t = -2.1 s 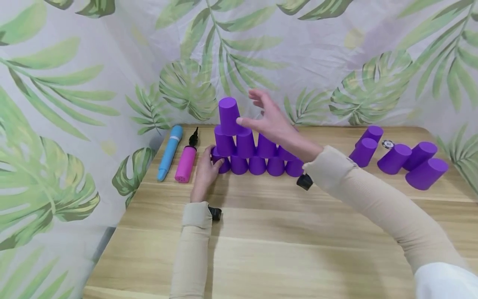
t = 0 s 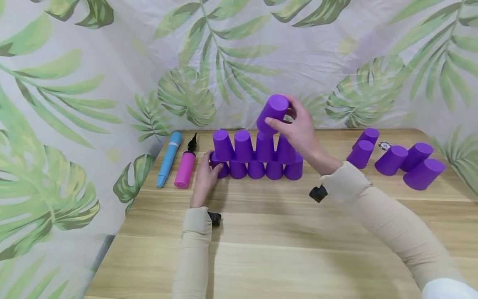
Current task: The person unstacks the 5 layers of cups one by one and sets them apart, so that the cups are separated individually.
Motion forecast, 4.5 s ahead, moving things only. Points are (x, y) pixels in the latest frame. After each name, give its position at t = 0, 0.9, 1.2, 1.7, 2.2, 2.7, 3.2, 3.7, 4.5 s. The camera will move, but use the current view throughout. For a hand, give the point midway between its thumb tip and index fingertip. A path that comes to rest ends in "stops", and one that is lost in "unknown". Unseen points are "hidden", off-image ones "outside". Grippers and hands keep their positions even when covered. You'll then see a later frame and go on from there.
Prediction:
purple plastic cup: (273, 114) (384, 130) (396, 143) (402, 166) (405, 175) stops
right hand: (264, 109) (373, 125) (385, 138) (393, 159) (398, 167) (397, 169) (397, 167) (389, 149) (298, 137)

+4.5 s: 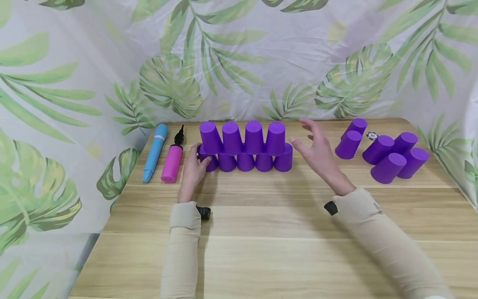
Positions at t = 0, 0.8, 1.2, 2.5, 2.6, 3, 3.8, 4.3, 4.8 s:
purple plastic cup: (275, 138) (275, 138) (275, 139) (311, 143) (318, 143) (346, 145) (363, 162) stops
right hand: (286, 129) (267, 131) (266, 133) (303, 136) (310, 137) (340, 139) (357, 154) stops

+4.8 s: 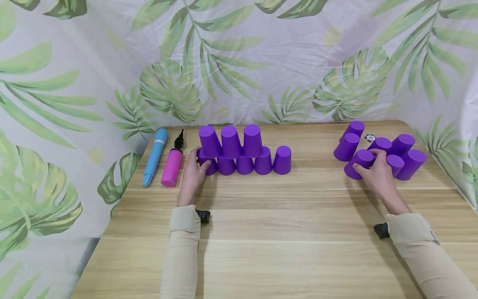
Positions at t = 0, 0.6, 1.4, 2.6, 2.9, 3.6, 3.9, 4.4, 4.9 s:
purple plastic cup: (252, 141) (252, 141) (252, 141) (253, 140) (254, 140) (286, 141) (313, 146) (383, 161) (445, 162)
right hand: (353, 157) (326, 140) (250, 135) (244, 135) (246, 134) (279, 137) (307, 141) (378, 153) (442, 154)

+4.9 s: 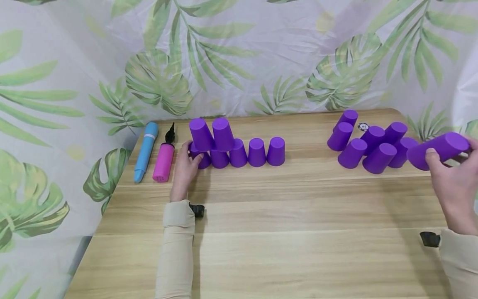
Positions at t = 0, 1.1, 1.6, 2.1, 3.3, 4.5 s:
purple plastic cup: (437, 150) (414, 171) (410, 171) (409, 164) stops
purple plastic cup: (223, 134) (223, 134) (223, 134) (223, 134) (223, 134) (272, 129)
right hand: (434, 143) (412, 164) (408, 165) (405, 149) (216, 125) (263, 124)

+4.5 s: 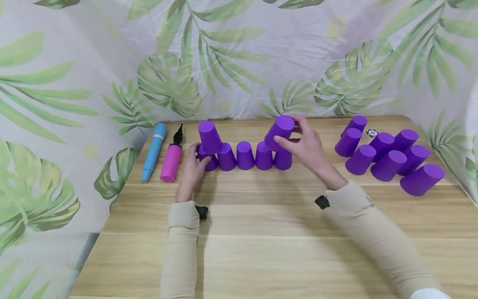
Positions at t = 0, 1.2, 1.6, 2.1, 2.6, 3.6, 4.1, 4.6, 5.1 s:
purple plastic cup: (279, 133) (389, 174) (392, 182) stops
purple plastic cup: (210, 137) (210, 137) (210, 137) (210, 137) (210, 137) (210, 137) (210, 137) (208, 137) (231, 129)
right hand: (271, 128) (383, 165) (387, 174) (389, 175) (393, 172) (255, 129) (199, 124) (196, 129) (222, 122)

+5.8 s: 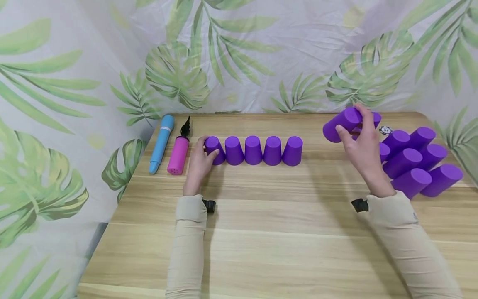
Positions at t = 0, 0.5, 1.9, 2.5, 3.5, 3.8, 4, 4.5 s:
purple plastic cup: (341, 125) (343, 141) stops
purple plastic cup: (292, 150) (292, 150) (292, 150) (294, 151) (316, 152) (345, 151) (355, 155) (355, 161)
right hand: (335, 116) (338, 131) (333, 133) (280, 141) (306, 143) (334, 142) (344, 145) (345, 151)

